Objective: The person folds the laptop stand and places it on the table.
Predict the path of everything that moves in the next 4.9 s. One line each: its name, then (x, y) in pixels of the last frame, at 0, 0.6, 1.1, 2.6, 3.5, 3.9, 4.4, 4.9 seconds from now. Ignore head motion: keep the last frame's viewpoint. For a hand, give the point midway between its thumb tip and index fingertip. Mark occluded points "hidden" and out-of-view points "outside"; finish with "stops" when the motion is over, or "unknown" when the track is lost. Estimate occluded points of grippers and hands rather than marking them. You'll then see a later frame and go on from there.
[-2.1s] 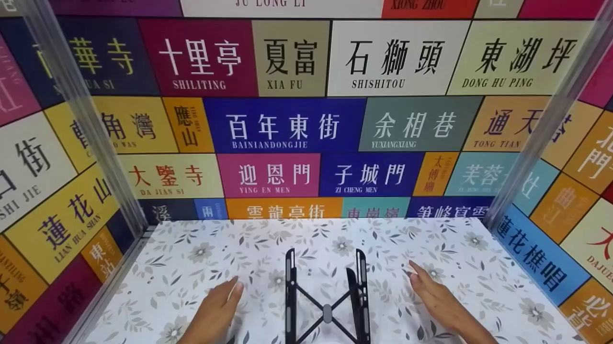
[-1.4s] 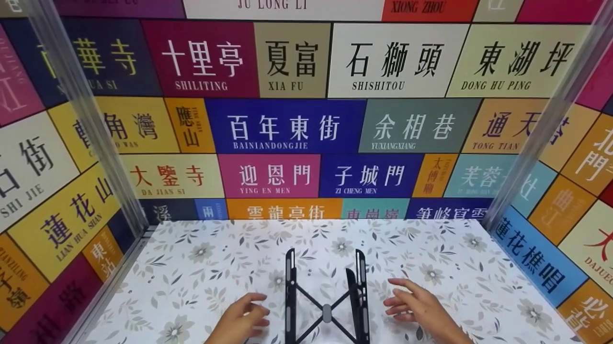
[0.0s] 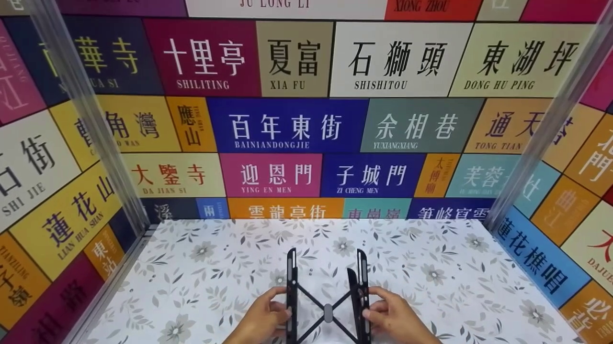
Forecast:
left hand: (298, 297) (297, 298) (299, 299) (302, 299) (307, 299) (309, 300) stops

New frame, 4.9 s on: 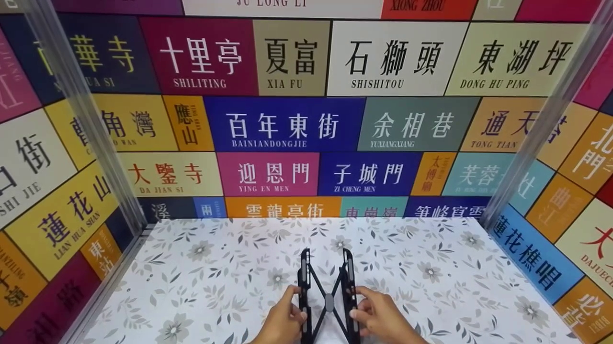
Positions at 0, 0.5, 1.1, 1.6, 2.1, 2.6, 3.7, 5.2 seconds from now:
left hand: (312, 299) (314, 299) (317, 301) (320, 302) (322, 302) (324, 301) (330, 302) (337, 317)
right hand: (354, 297) (353, 298) (351, 298) (350, 299) (347, 299) (346, 299) (341, 300) (345, 267)

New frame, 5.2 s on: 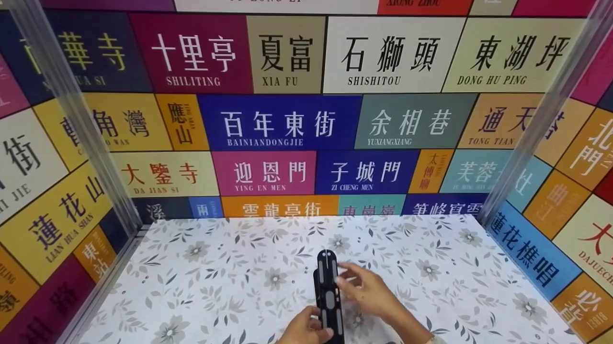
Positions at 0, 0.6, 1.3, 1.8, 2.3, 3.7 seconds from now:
right hand: (343, 267) (330, 251) (332, 252) (334, 252) (336, 255) (349, 264)

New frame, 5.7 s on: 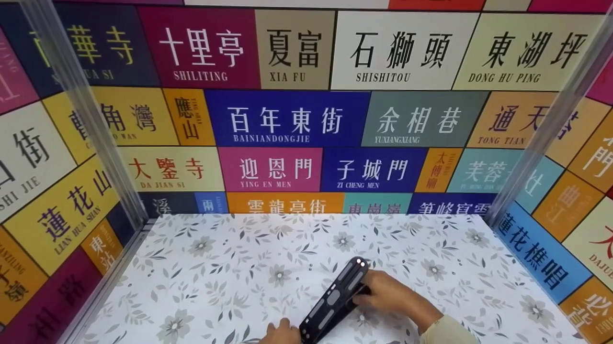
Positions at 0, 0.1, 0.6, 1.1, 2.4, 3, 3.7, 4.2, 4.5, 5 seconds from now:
right hand: (358, 286) (361, 291) (361, 290) (364, 293) (368, 303) (371, 314) (368, 318) (375, 310) (378, 313) (375, 316)

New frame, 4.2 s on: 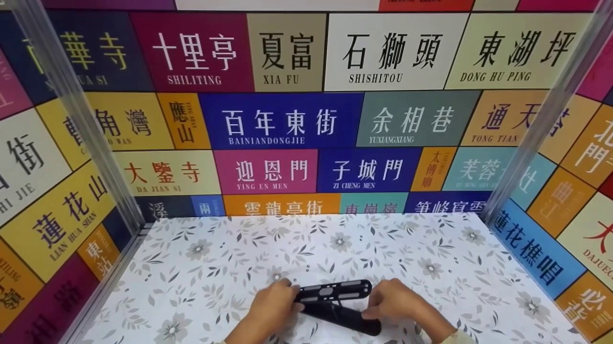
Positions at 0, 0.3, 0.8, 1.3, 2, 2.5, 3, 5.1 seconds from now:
left hand: (305, 294) (316, 299) (318, 298) (320, 290) (321, 284) (321, 283) (323, 282) (315, 285)
right hand: (372, 310) (375, 313) (373, 315) (373, 320) (370, 330) unknown

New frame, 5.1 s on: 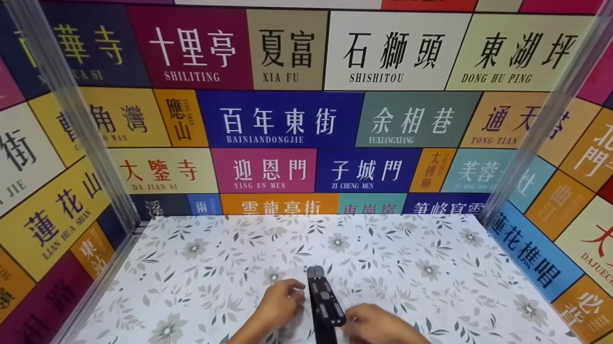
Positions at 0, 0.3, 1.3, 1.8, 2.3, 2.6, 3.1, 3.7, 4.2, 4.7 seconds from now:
black folding laptop stand: (324, 302) (324, 302) (324, 297) (324, 301) (323, 307) (323, 313) stops
left hand: (312, 286) (307, 295) (313, 287) (314, 281) (322, 300) (321, 310) (320, 315) (327, 316) stops
right hand: (348, 324) (353, 299) (347, 283) (337, 283) (334, 296) (333, 305) (333, 309) (334, 314) stops

